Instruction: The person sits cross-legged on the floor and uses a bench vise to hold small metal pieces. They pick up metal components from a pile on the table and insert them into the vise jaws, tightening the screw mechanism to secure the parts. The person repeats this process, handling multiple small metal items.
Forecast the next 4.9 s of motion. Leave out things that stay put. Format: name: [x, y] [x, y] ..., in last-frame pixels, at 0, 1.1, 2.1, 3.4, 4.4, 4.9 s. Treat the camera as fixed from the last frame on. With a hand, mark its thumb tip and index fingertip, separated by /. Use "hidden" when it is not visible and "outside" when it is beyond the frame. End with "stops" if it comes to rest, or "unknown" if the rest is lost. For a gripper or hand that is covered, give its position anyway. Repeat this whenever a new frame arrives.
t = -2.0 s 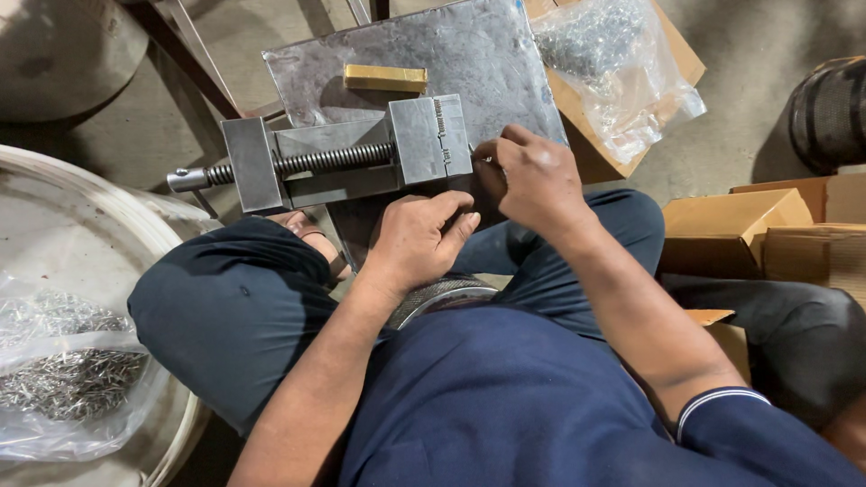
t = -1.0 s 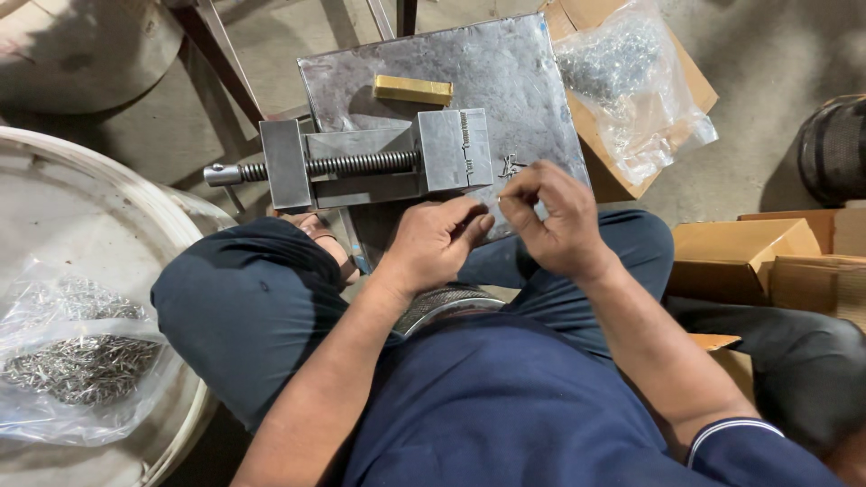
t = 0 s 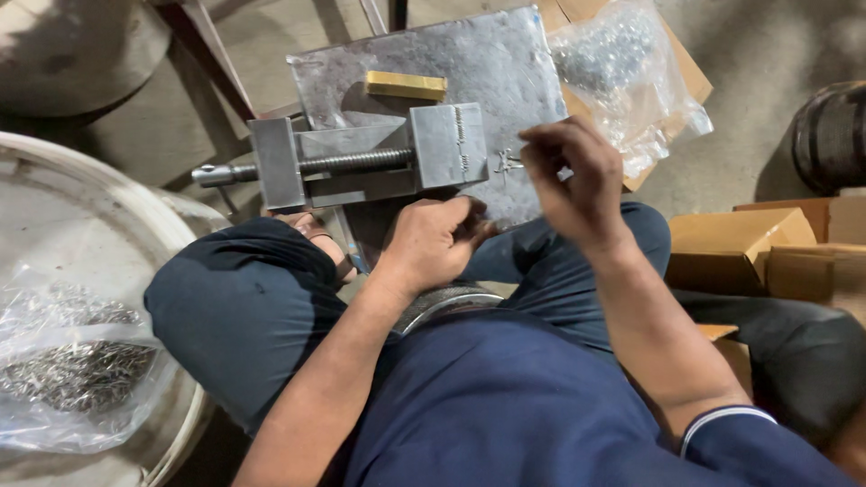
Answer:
small metal pin: hidden hidden [484, 202] [468, 166] hidden hidden
left hand: [490, 227]/[481, 211] [484, 232]/[475, 215] [477, 213]/[471, 221] [479, 210]/[482, 213] [473, 231]/[468, 222] [494, 231]/[489, 222]
right hand: [530, 150]/[530, 140] [532, 177]/[538, 174] [490, 214]/[491, 207] [482, 169]/[483, 158] [537, 170]/[539, 158] [506, 209]/[513, 206]

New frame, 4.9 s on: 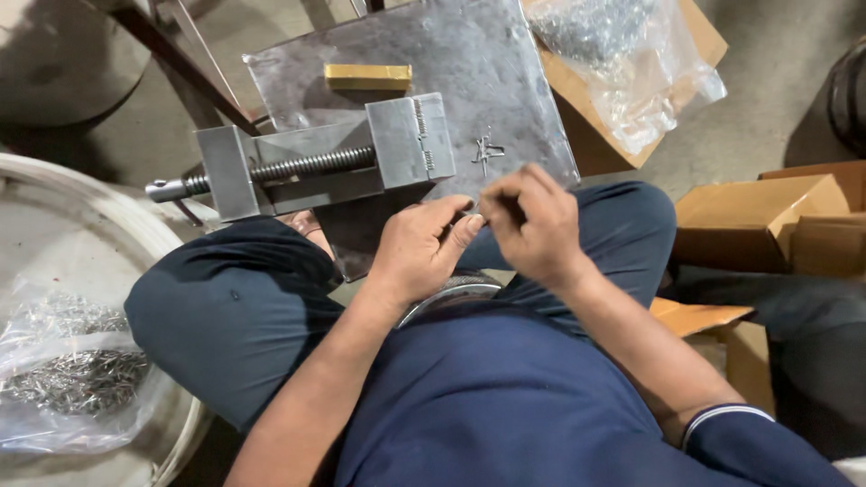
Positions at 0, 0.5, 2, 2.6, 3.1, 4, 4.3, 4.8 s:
small metal pin: [478, 206] [476, 171] hidden hidden hidden hidden hidden hidden
small metal pin: hidden hidden hidden hidden hidden [497, 197] [473, 216] [447, 126]
left hand: [475, 223]/[471, 213] [472, 214]/[472, 200] [475, 218]/[472, 202] [473, 222]/[471, 202] [467, 228]/[463, 212] [477, 221]/[474, 193] [470, 211]/[472, 220] [478, 211]/[479, 202]
right hand: [488, 198]/[495, 196] [485, 172]/[490, 164] [441, 163]/[464, 132] [503, 126]/[507, 113] [509, 161]/[509, 153] [507, 203]/[505, 208] [478, 214]/[477, 211] [465, 126]/[470, 117]

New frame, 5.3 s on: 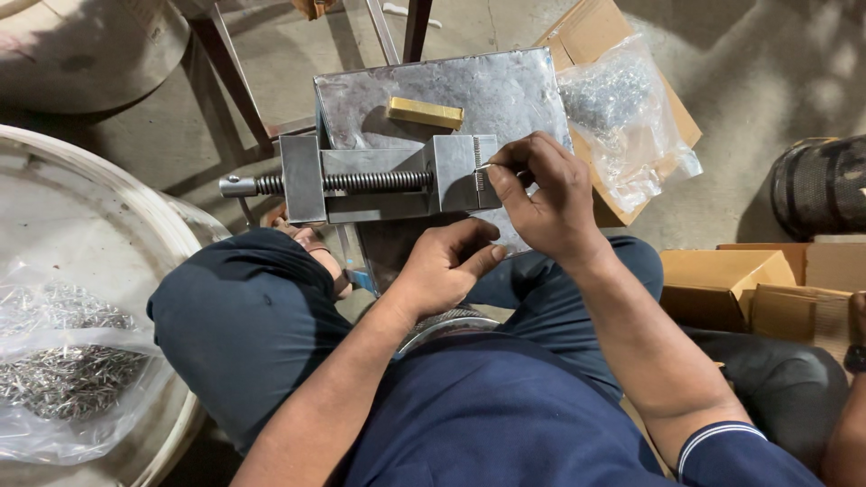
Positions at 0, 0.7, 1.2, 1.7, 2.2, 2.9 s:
small metal pin: [482, 166] [479, 191] [476, 192] hidden hidden hidden
left hand: [502, 254]/[498, 242] [498, 252]/[495, 237] [496, 252]/[492, 237] [488, 258]/[485, 241] [477, 262]/[471, 252] [514, 242]/[496, 225]
right hand: [496, 170]/[504, 162] [492, 194]/[498, 185] [487, 197]/[493, 187] [543, 192]/[545, 182] [509, 208]/[514, 198] [510, 219]/[515, 216]

